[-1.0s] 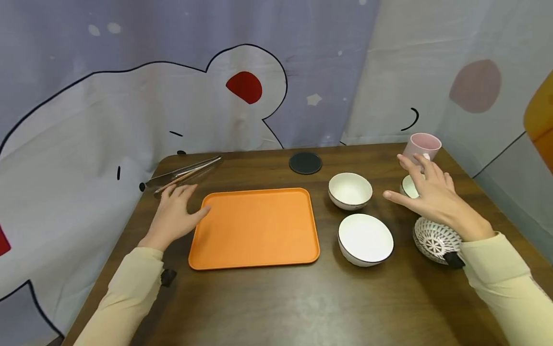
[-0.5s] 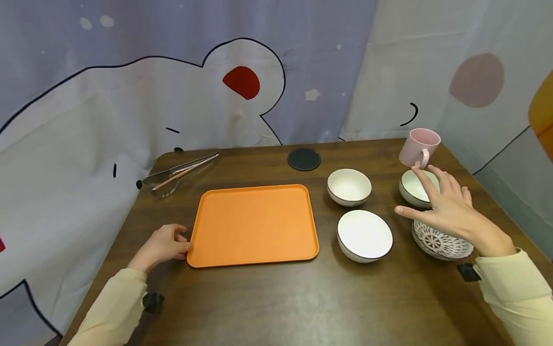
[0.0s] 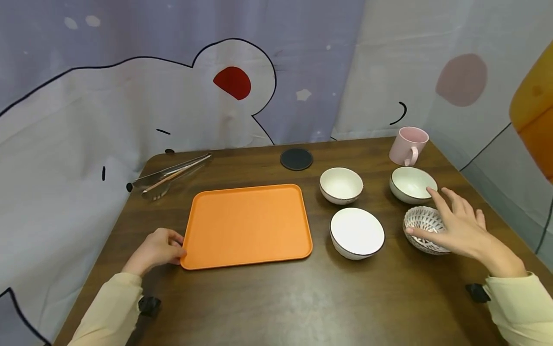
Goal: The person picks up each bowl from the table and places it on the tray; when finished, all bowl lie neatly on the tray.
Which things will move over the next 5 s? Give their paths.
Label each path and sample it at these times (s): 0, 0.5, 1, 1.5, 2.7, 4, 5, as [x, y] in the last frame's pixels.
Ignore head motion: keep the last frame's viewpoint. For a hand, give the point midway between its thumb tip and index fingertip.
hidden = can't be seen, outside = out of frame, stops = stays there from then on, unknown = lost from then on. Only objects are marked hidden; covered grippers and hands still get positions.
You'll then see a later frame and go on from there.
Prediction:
black-and-white patterned bowl: [429, 231] [429, 231] [431, 230] [430, 230] [403, 218] [344, 214] [297, 220]
right hand: [413, 206] [426, 221] [424, 228] [423, 228] [399, 217] [344, 212] [298, 220]

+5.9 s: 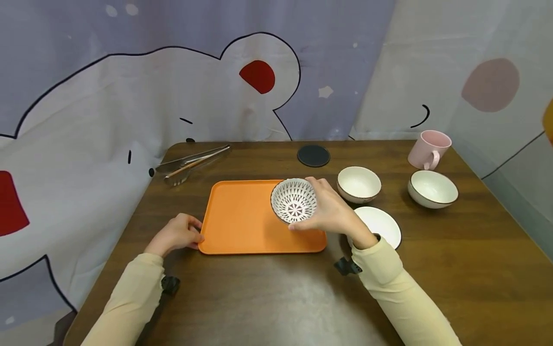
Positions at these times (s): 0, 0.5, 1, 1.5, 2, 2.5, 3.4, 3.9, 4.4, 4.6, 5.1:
black-and-white patterned bowl: [294, 201] [279, 199] [264, 197] [252, 192] [247, 189] [242, 188] [236, 187] stops
right hand: [294, 203] [279, 200] [265, 199] [253, 194] [248, 189] [243, 186] [239, 182] [246, 177] [250, 175] [252, 175] [260, 178]

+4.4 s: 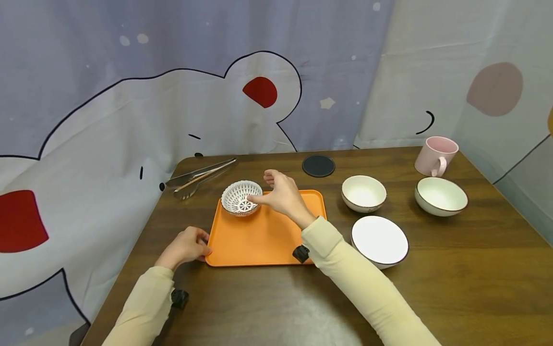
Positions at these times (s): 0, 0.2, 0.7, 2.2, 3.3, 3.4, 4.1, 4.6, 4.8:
right hand: [254, 185] [255, 185] [263, 188] [314, 187] [365, 176] [368, 176] [399, 174] [420, 178] [428, 182]

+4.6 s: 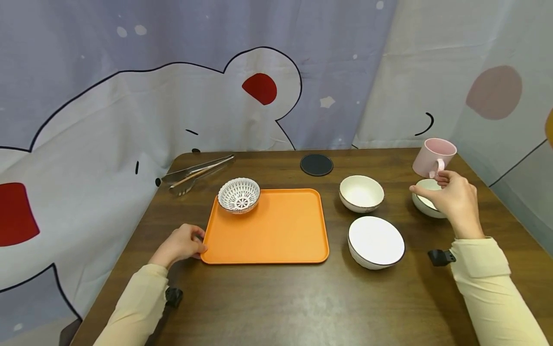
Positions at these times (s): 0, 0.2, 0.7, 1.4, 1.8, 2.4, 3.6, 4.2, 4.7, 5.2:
pale greenish-white bowl with dark rim: [436, 198] [436, 198] [436, 198] [437, 199] [436, 199] [441, 195] [422, 191] [409, 194] [391, 197] [367, 199]
right hand: [419, 180] [426, 183] [436, 191] [434, 198] [435, 198] [438, 194] [419, 190] [405, 192] [389, 195] [365, 198]

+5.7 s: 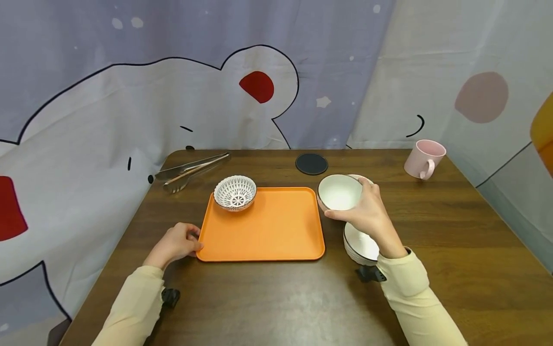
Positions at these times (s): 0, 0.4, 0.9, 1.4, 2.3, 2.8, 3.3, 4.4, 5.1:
pale greenish-white bowl with dark rim: [340, 195] [326, 193] [312, 191] [302, 191] [292, 194] stops
right hand: [336, 195] [325, 194] [312, 191] [302, 192] [292, 192] [290, 188] [297, 188] [319, 196] [344, 209]

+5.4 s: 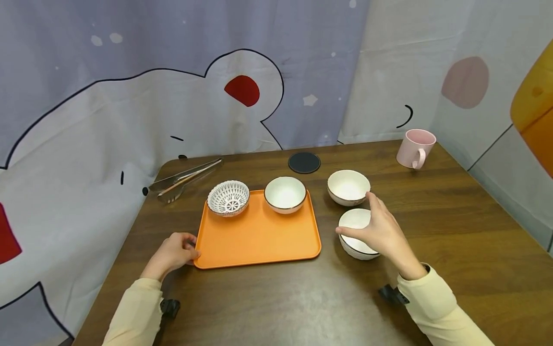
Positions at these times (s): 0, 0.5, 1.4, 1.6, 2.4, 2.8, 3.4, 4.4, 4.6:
bright white bowl with dark rim: [365, 235] [365, 235] [363, 234] [362, 233] [350, 230] [341, 226] [321, 223] [295, 222] [289, 222]
right hand: [349, 209] [358, 221] [360, 231] [359, 231] [348, 227] [338, 225] [320, 222] [294, 223] [289, 223]

